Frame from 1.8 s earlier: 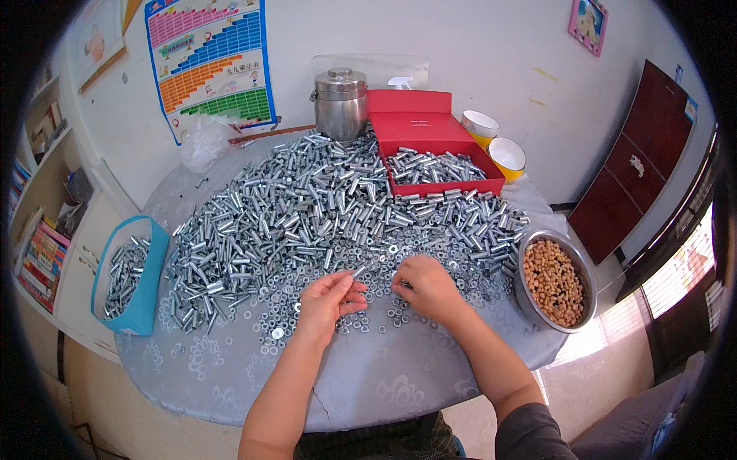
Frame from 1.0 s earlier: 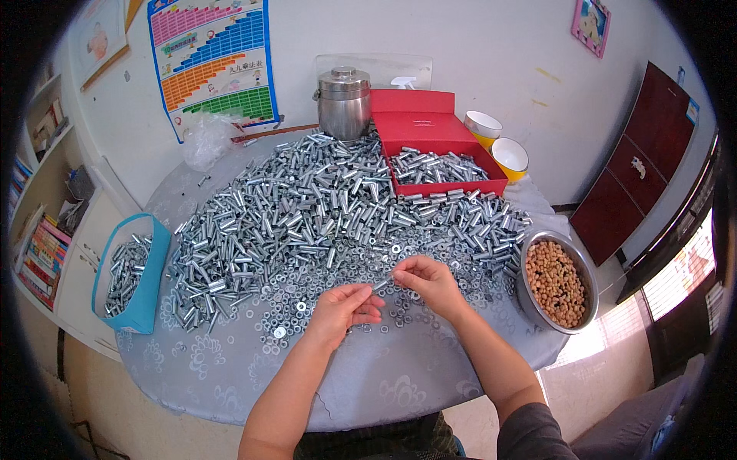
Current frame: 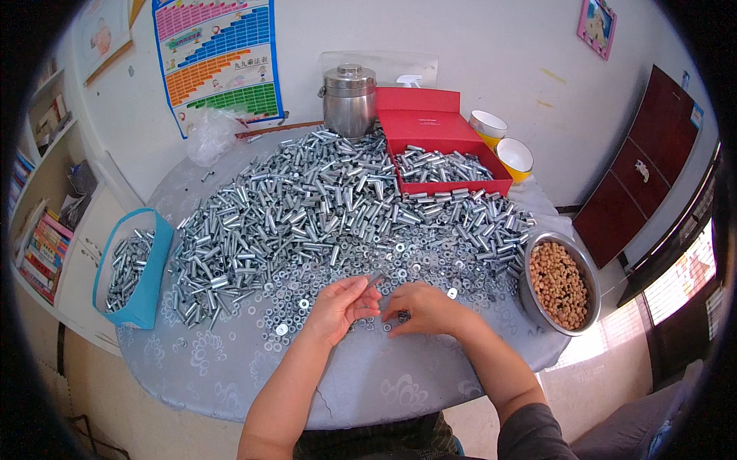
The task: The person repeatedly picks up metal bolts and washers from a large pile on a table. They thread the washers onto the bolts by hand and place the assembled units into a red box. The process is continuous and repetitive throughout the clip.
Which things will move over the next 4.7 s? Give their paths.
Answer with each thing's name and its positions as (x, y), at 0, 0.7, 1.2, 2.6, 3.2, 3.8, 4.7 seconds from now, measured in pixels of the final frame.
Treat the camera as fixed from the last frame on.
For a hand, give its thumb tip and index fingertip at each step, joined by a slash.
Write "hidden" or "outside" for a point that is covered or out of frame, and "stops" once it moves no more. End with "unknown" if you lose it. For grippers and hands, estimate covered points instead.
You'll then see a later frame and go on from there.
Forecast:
metal bolt with sleeve: (374, 282) (385, 279) (386, 282) (427, 215) hidden hidden hidden
left hand: (360, 281)/(373, 281) (368, 284)/(378, 286) (370, 286)/(379, 287) (361, 276)/(364, 268) (353, 274)/(360, 269) (343, 271)/(350, 265) (311, 266)/(310, 258)
right hand: (396, 332)/(391, 318) (404, 281)/(401, 266) (411, 264)/(403, 280) (438, 219)/(436, 211) (446, 243)/(443, 236) (422, 247)/(430, 239) (329, 252)/(333, 241)

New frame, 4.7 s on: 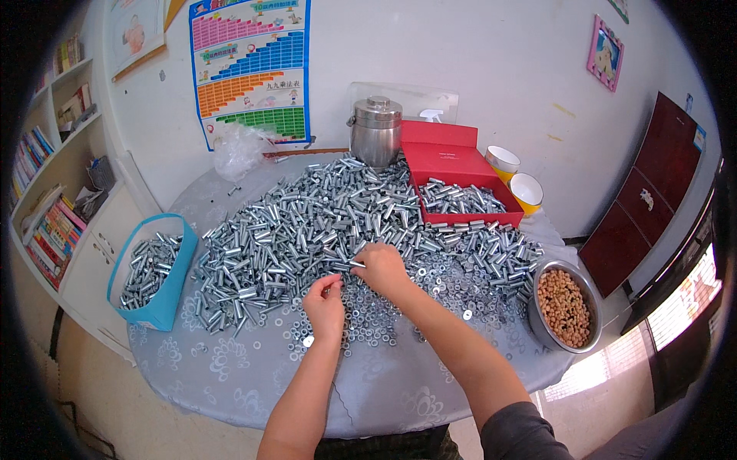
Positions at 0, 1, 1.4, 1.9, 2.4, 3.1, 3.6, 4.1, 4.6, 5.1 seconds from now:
metal bolt with sleeve: (356, 264) (398, 292) (404, 305) (402, 297) (403, 298) (409, 304) (404, 297) stops
small metal washer: hidden hidden hidden hidden (438, 314) (418, 292) (417, 298) hidden hidden hidden
left hand: (339, 284)/(339, 277) (380, 292)/(382, 290) (396, 304)/(399, 301) (390, 301)/(393, 300) (393, 301)/(394, 302) (396, 305)/(399, 310) (390, 300)/(394, 306) stops
right hand: (356, 272)/(360, 262) (421, 300)/(421, 288) (412, 311)/(408, 298) (428, 299)/(426, 281) (441, 318)/(441, 307) (427, 298)/(420, 290) (426, 306)/(422, 299) (429, 308)/(427, 303) (422, 299)/(422, 290) (420, 333)/(426, 321)

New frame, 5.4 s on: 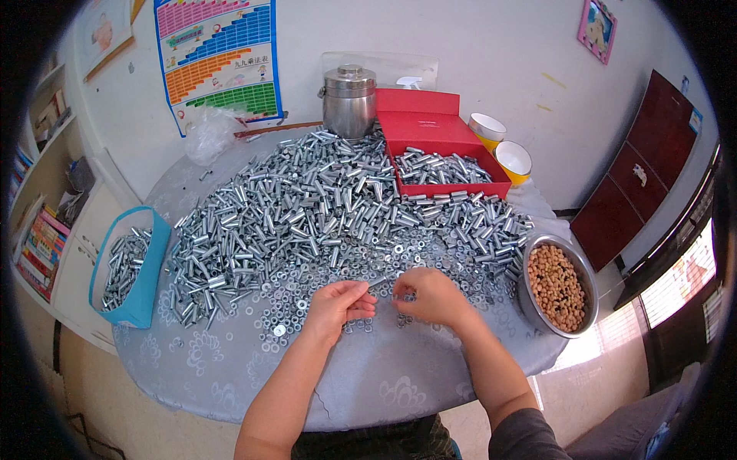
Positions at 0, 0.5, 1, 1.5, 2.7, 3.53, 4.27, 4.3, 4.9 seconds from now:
metal bolt with sleeve: hidden hidden hidden hidden hidden hidden (321, 234) (331, 234) (377, 288)
metal sleeve tube: hidden hidden hidden hidden hidden (425, 255) (413, 252) (412, 254) (390, 286)
small metal nut: (395, 299) (397, 276) (395, 274) (390, 273) hidden hidden hidden hidden hidden
left hand: (363, 284)/(368, 289) (364, 285)/(367, 290) (365, 285)/(368, 288) (360, 282)/(364, 286) (351, 272)/(358, 275) (298, 261)/(296, 255) (323, 242)/(322, 239) (328, 245)/(328, 241) (361, 286)/(367, 288)
right hand: (397, 305)/(401, 295) (400, 283)/(397, 269) (408, 262)/(399, 272) (405, 264)/(393, 271) (468, 185)/(469, 179) (419, 262)/(422, 251) (418, 254)/(412, 239) (418, 255)/(412, 239) (388, 295)/(386, 283)

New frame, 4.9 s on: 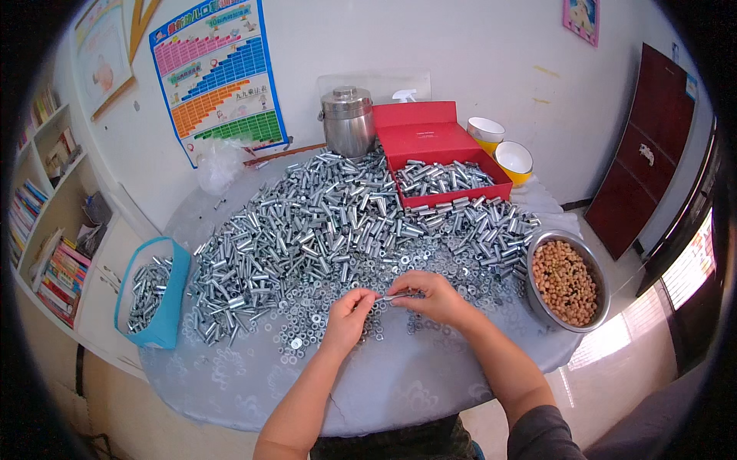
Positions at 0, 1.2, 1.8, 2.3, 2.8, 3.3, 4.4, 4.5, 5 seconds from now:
metal bolt with sleeve: (386, 298) (368, 297) (387, 308) (385, 304) (383, 303) (382, 287) (390, 294) (389, 295) (384, 292)
small metal washer: hidden (428, 320) (398, 305) (390, 301) hidden hidden hidden hidden hidden
right hand: (396, 304)/(393, 293) (437, 323)/(435, 314) (403, 304)/(405, 299) (396, 304)/(392, 300) (389, 307)/(381, 297) (413, 292)/(413, 287) (404, 288)/(403, 282) (403, 291)/(400, 283) (419, 330)/(408, 320)

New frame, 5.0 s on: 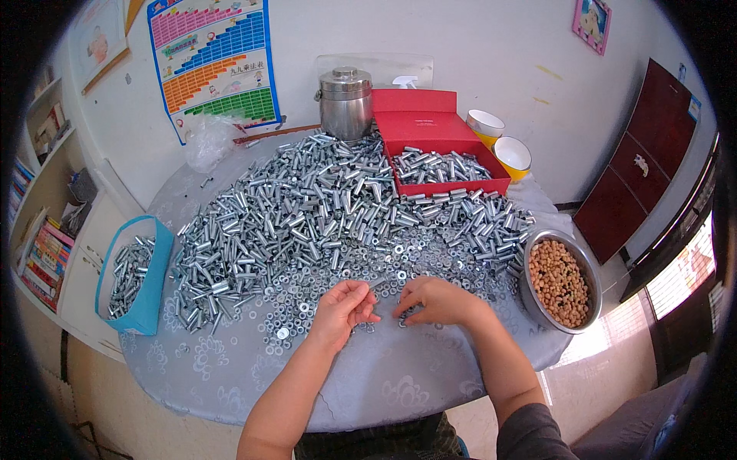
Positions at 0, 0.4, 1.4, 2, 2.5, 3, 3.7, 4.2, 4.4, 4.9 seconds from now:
metal bolt with sleeve: (377, 283) (380, 283) (378, 285) (369, 280) (372, 281) (383, 285) (433, 204) hidden hidden hidden
metal sleeve tube: hidden hidden hidden hidden hidden hidden hidden (420, 221) (420, 234) (429, 241)
small metal nut: (396, 315) (400, 277) (393, 281) (387, 274) (389, 275) hidden hidden hidden hidden hidden
left hand: (363, 285)/(367, 289) (362, 287)/(367, 291) (363, 286)/(366, 292) (356, 282)/(359, 290) (357, 283)/(361, 290) (369, 289)/(374, 289) (355, 293)/(360, 285) (357, 287)/(363, 281) (361, 282)/(368, 277) (327, 267)/(327, 261)
right hand: (410, 323)/(399, 313) (405, 289)/(402, 276) (395, 285)/(395, 279) (404, 270)/(397, 284) (404, 267)/(393, 282) (389, 289)/(382, 280) (437, 211)/(436, 196) (421, 228)/(422, 218) (420, 240)/(419, 234) (426, 248)/(427, 243)

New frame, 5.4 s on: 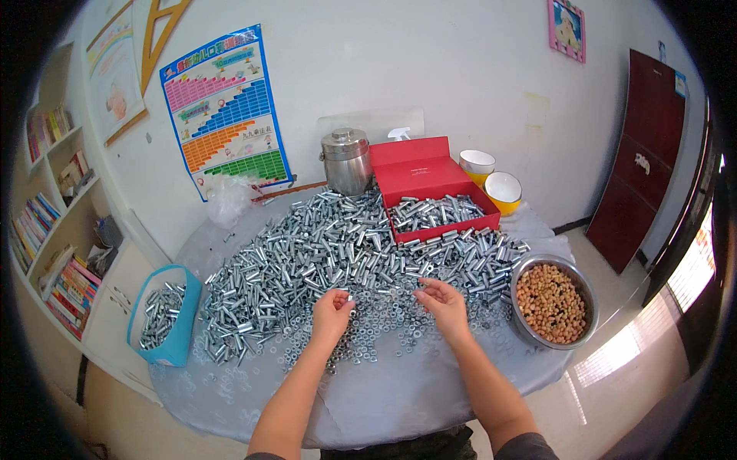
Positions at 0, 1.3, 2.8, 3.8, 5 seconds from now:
metal bolt with sleeve: (349, 298) (373, 322) (382, 323) hidden (377, 318)
small metal washer: hidden (417, 329) (399, 299) hidden hidden
left hand: (352, 304)/(347, 296) (377, 327)/(373, 310) (370, 326)/(372, 327) unknown
right hand: (418, 295)/(420, 283) (422, 331)/(422, 325) (406, 312)/(403, 302) (417, 321)/(415, 315) (404, 316)/(407, 311)

